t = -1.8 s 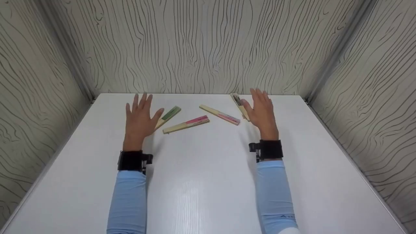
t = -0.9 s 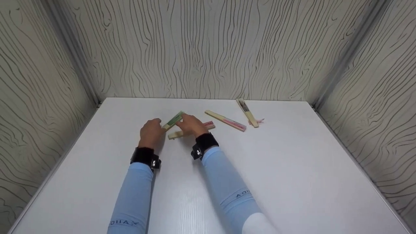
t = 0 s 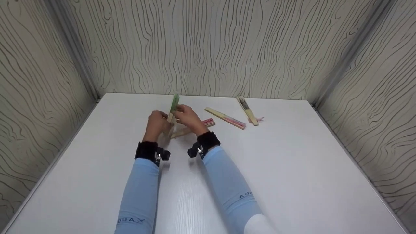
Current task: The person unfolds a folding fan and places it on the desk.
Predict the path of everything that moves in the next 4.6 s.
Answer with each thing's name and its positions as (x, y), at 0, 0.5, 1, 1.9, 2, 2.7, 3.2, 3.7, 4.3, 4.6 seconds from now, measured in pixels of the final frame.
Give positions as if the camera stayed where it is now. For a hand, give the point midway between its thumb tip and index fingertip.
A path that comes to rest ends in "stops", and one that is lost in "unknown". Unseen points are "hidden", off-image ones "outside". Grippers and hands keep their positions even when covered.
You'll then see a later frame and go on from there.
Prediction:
green folding fan: (172, 113) (185, 108) (202, 112) (208, 113) (208, 113) (206, 111) (207, 109) (206, 109) (207, 106) (208, 106)
left hand: (175, 127) (190, 123) (209, 126) (213, 127) (214, 127) (214, 124) (212, 121) (210, 122) stops
right hand: (179, 115) (192, 112) (207, 119) (213, 120) (214, 120) (212, 120) (213, 118) (214, 119) (216, 117) (217, 116)

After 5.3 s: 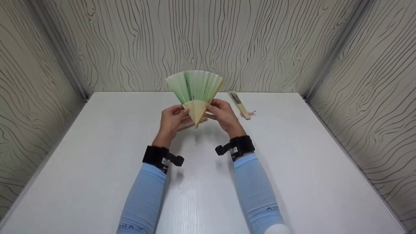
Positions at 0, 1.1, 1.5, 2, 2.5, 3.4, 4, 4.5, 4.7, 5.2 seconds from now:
green folding fan: (196, 96) (194, 88) (190, 83) (185, 84) (179, 84) (143, 87) (132, 108) (131, 113) stops
left hand: (194, 114) (186, 111) (181, 108) (176, 108) (170, 108) (128, 96) (114, 112) unknown
right hand: (210, 110) (218, 106) (217, 105) (220, 104) (219, 105) (176, 126) (154, 141) (152, 146) stops

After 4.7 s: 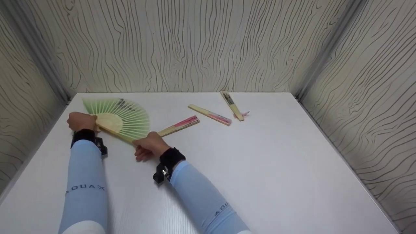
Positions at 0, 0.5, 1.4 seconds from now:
left hand: (94, 122) (94, 123) (96, 110)
right hand: (140, 153) (142, 153) (152, 145)

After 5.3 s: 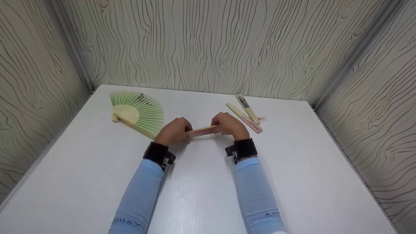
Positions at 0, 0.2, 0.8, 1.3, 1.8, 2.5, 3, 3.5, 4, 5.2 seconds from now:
pink and white blossom folding fan: (194, 133) (199, 129) (209, 108) (208, 108) (211, 105) (208, 106) (208, 103) (207, 97) (205, 90) (195, 76)
left hand: (196, 142) (202, 140) (217, 117) (215, 115) (214, 116) (211, 115) (210, 114) (203, 111) (198, 108) (181, 103)
right hand: (217, 136) (220, 130) (216, 108) (214, 116) (218, 112) (215, 114) (216, 113) (220, 110) (224, 107) (226, 102)

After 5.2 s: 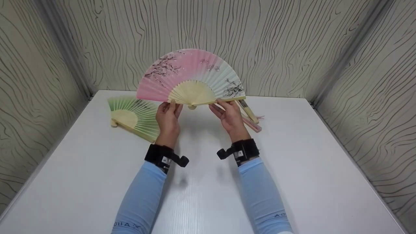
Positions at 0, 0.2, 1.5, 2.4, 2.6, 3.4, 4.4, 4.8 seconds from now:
pink and white blossom folding fan: (192, 78) (193, 77) (192, 84) (191, 110) (190, 113) (190, 114) (187, 114) (187, 112)
left hand: (179, 105) (179, 105) (170, 92) (172, 110) (170, 112) (176, 113) (175, 117) (189, 110)
right hand: (224, 102) (228, 100) (219, 137) (207, 150) (206, 151) (206, 151) (206, 153) (220, 133)

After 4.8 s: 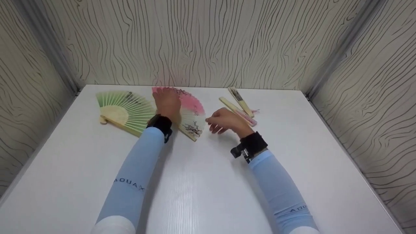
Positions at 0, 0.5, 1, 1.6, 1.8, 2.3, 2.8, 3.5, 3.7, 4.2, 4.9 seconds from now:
pale pink and blue folding fan: (237, 111) (237, 111) (234, 113) (231, 132) (228, 137) (225, 142) (225, 142) (223, 141) (222, 142) (221, 142) (214, 94)
dark patterned folding fan with pink tassel: (241, 102) (241, 102) (241, 102) (241, 102) (241, 102) (241, 102) (262, 109) (265, 110) (265, 110) (265, 110) hidden
left hand: (181, 105) (229, 114) (228, 126) (230, 134) (229, 140) (226, 147) (224, 148) (222, 143) (220, 146) (220, 149) (214, 114)
right hand: (213, 129) (241, 108) (239, 128) (244, 140) (241, 143) (244, 117) (262, 133) (247, 134) (245, 146) (246, 147) (239, 86)

